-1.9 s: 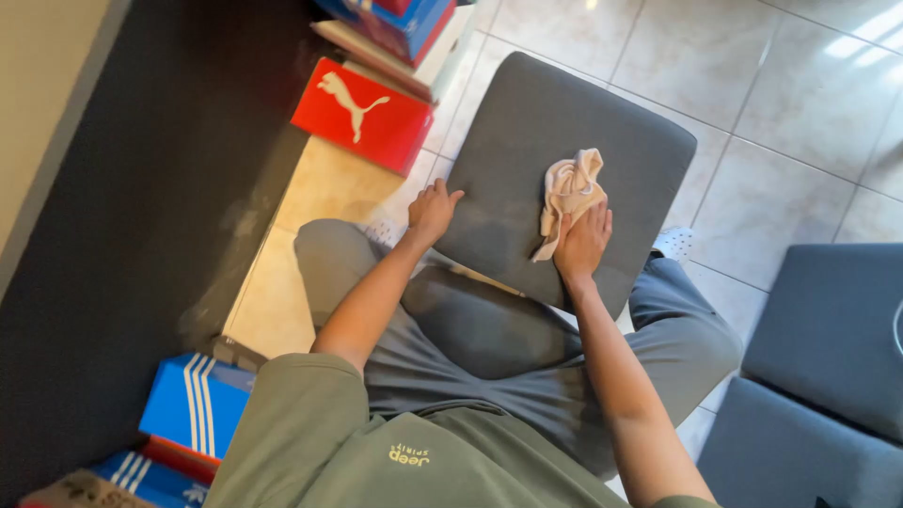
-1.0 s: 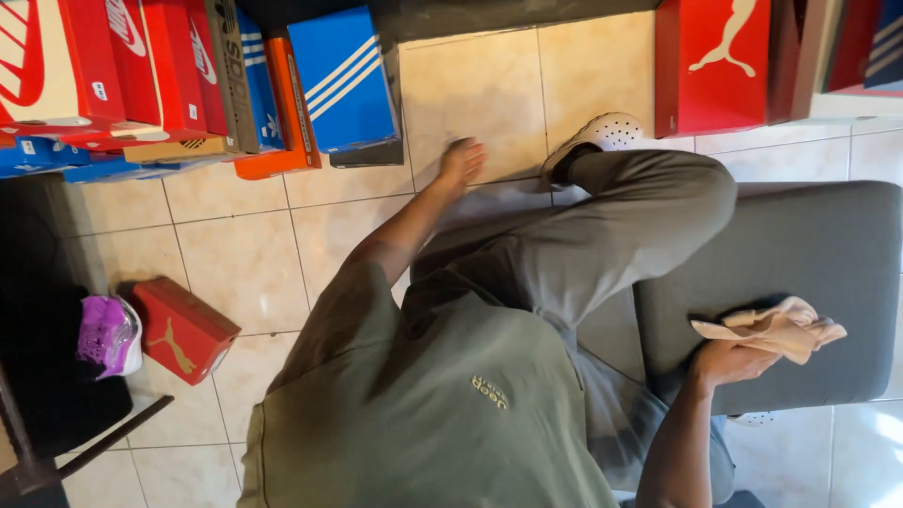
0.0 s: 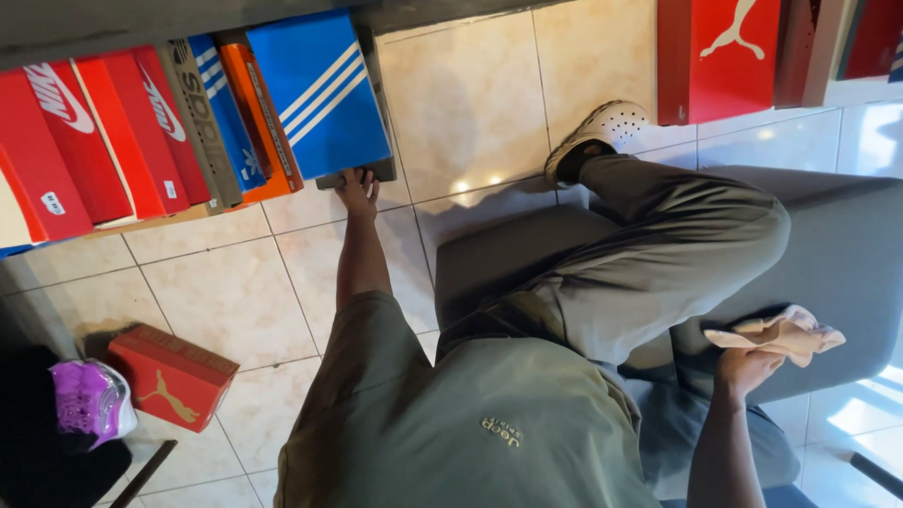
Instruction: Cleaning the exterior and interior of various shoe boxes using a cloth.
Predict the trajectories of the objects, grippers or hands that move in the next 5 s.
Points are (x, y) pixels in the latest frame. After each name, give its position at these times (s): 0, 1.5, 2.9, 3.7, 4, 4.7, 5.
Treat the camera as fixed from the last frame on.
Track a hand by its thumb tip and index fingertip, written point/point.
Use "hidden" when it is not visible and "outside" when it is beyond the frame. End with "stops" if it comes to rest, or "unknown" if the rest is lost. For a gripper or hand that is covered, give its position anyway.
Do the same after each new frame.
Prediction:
beige cleaning cloth: (780, 334) (743, 390) (839, 321) (823, 316) (777, 378) (819, 317) (774, 318)
blue Adidas shoe box with white stripes: (322, 96) (698, 166) (789, 334) (786, 337) (780, 345) (810, 327) (796, 316)
left hand: (344, 162)/(351, 168) (597, 172)/(597, 165) (721, 220)/(718, 217) (691, 231)/(691, 235) (679, 305)/(690, 280) (743, 266)/(766, 238) (731, 240)/(735, 236)
right hand: (746, 326)/(802, 334) (772, 411)/(762, 396) (839, 327)/(850, 304) (809, 288)/(846, 284) (813, 376)/(780, 383) (838, 295)/(874, 309) (750, 282)/(793, 265)

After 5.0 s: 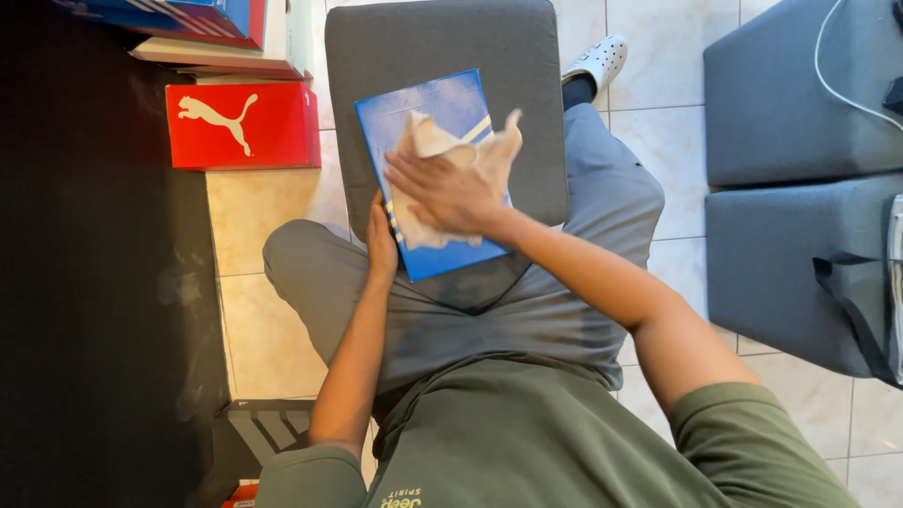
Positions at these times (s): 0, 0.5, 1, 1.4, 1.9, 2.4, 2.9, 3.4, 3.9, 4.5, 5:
beige cleaning cloth: (454, 172) (495, 211) (415, 136) (476, 214) (436, 168) (490, 167) (502, 216) (432, 151) (547, 199) (518, 161) (463, 212)
blue Adidas shoe box with white stripes: (437, 175) (441, 172) (439, 166) (445, 167) (444, 165) (448, 167) (446, 163) (451, 170) (463, 191) (466, 200) (470, 207)
left hand: (374, 206)/(382, 185) (383, 208)/(388, 197) (392, 213)/(387, 190) (393, 213)/(391, 192) (385, 210)/(388, 189) (423, 222)/(392, 188) (413, 217)/(389, 187) (390, 234)/(391, 213) (379, 219)/(364, 201) (392, 190)/(370, 164) (358, 189)/(360, 167)
right hand: (410, 200)/(393, 164) (453, 231)/(453, 210) (378, 161)/(361, 120) (436, 245)/(416, 203) (396, 197)/(384, 147) (473, 129)/(490, 99) (484, 196)/(512, 160) (391, 174)/(383, 124) (534, 162)/(559, 179) (473, 111)/(503, 126) (401, 232)/(383, 196)

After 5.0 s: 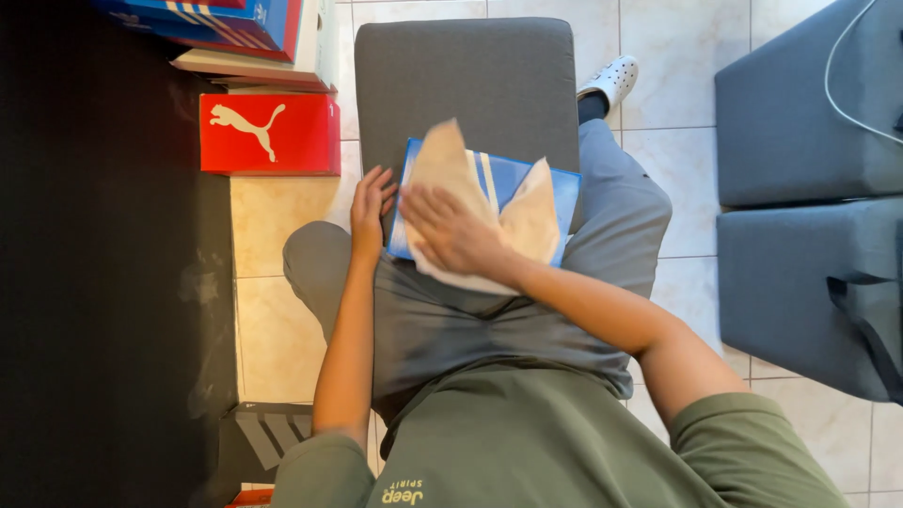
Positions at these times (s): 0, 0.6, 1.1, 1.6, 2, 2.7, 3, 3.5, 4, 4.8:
beige cleaning cloth: (477, 214) (554, 230) (516, 173) (481, 166) (559, 264) (404, 268) (388, 261) (395, 299) (411, 291) (395, 219)
blue Adidas shoe box with white stripes: (484, 209) (479, 223) (481, 229) (486, 237) (486, 233) (435, 238) (437, 233) (436, 230) (430, 230) (433, 237)
left hand: (376, 190)/(379, 170) (426, 248)/(402, 224) (449, 213)/(406, 179) (426, 215)/(403, 190) (446, 235)/(439, 208) (333, 311)/(313, 290) (322, 310)/(320, 288) (314, 309)/(318, 285) (305, 314)/(321, 285) (324, 306)/(321, 289)
right hand: (416, 231)/(400, 196) (528, 179)/(535, 196) (480, 109)/(496, 128) (420, 199)/(397, 177) (532, 251)/(554, 203) (359, 311)/(346, 285) (345, 289)/(320, 261) (390, 342)/(370, 332) (347, 343)/(332, 325) (324, 229)/(313, 208)

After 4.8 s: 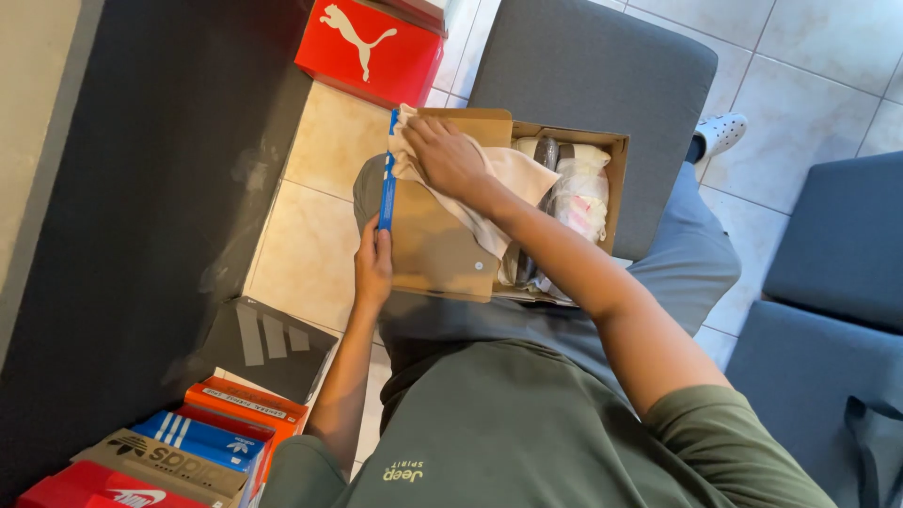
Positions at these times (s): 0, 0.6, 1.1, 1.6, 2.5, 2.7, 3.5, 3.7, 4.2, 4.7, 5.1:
beige cleaning cloth: (477, 176) (492, 175) (462, 243) (460, 250) (484, 214) (489, 281) (567, 229) (602, 133) (586, 219) (632, 113) (586, 114)
blue Adidas shoe box with white stripes: (505, 207) (510, 207) (507, 205) (501, 207) (501, 212) (504, 217) (570, 210) (570, 210) (574, 205) (580, 212) (581, 212)
left hand: (382, 232)/(383, 214) (379, 232)/(384, 211) (370, 227)/(381, 209) (359, 235)/(380, 213) (361, 236)/(383, 217) (361, 249)/(386, 220) (453, 228)/(465, 209) (486, 234)/(489, 213) (506, 206)/(503, 185) (527, 243)/(508, 207) (529, 244)/(509, 205)
right hand: (408, 159)/(406, 135) (440, 172)/(433, 128) (418, 268)/(404, 235) (398, 285)/(390, 272) (475, 246)/(454, 234) (545, 293)/(521, 281) (496, 238)/(493, 201) (549, 152)/(572, 107) (515, 243)/(522, 205) (601, 105)/(611, 141) (517, 126)/(517, 121)

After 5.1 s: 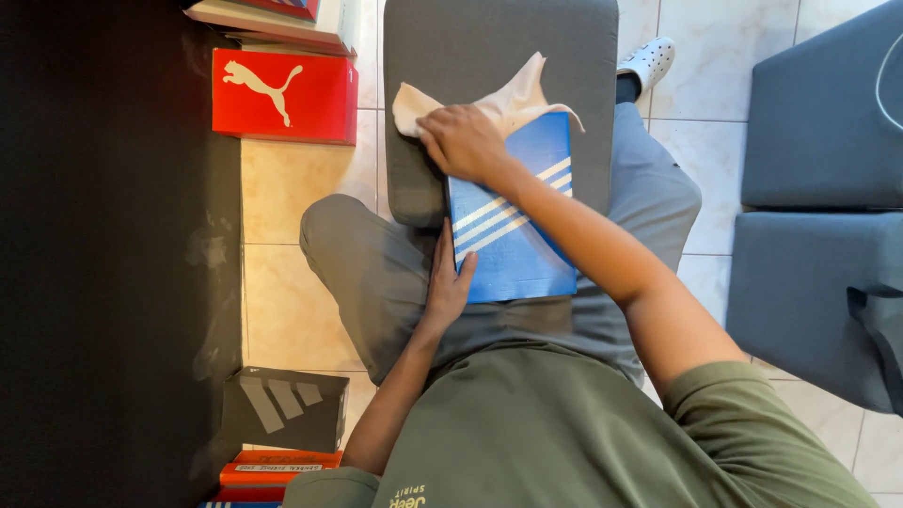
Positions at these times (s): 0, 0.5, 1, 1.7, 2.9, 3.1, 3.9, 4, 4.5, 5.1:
beige cleaning cloth: (487, 110) (536, 186) (574, 134) (564, 230) (569, 262) (535, 271) (598, 182) (590, 234) (587, 199) (517, 182)
blue Adidas shoe box with white stripes: (511, 209) (513, 208) (510, 206) (500, 147) (513, 211) (513, 211) (501, 157) (496, 167) (490, 152) (503, 152)
left hand: (474, 253)/(445, 219) (457, 248)/(445, 217) (471, 249)/(448, 218) (486, 104)/(478, 46) (455, 194)/(454, 173) (424, 189)/(455, 174) (370, 176)/(321, 147) (376, 193)/(328, 173) (469, 204)/(432, 183) (417, 218)/(397, 194)
right hand: (423, 144)/(424, 137) (514, 243)/(498, 221) (540, 126)/(550, 120) (538, 235)/(554, 209) (547, 297)/(550, 279) (492, 312)/(494, 307) (594, 199)/(595, 175) (585, 217)/(592, 230) (570, 164)/(585, 161) (538, 225)/(523, 204)

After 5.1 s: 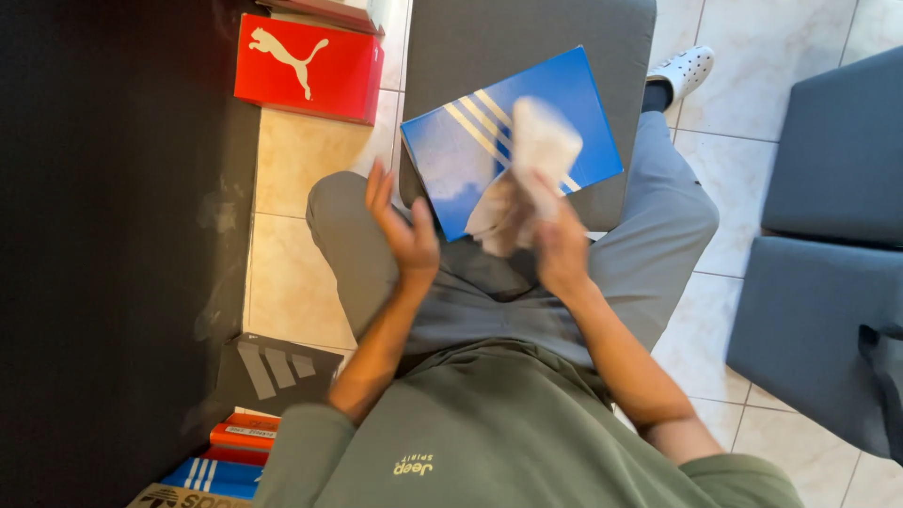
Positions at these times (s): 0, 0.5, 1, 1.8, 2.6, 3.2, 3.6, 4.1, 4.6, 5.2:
beige cleaning cloth: (522, 176) (621, 54) (607, 236) (510, 229) (507, 216) (529, 218) (565, 215) (529, 232) (548, 226) (527, 234)
blue Adidas shoe box with white stripes: (511, 144) (514, 148) (497, 164) (297, 56) (312, 43) stops
left hand: (419, 202)/(402, 176) (517, 249)/(502, 230) (473, 200)/(447, 196) (304, 65)/(290, 96) (313, 220)/(317, 217) (344, 380)/(348, 368) (327, 391)/(336, 374) (346, 385)/(343, 391) (343, 392)/(342, 390) (331, 386)/(336, 387)
right hand: (538, 222)/(526, 199) (562, 83)/(577, 66) (617, 178)/(604, 203) (507, 188)/(509, 209) (504, 167)/(516, 187) (485, 186)/(509, 188) (516, 180)/(545, 181) (481, 200)/(505, 200) (501, 195)/(523, 191) (480, 203)/(502, 196)

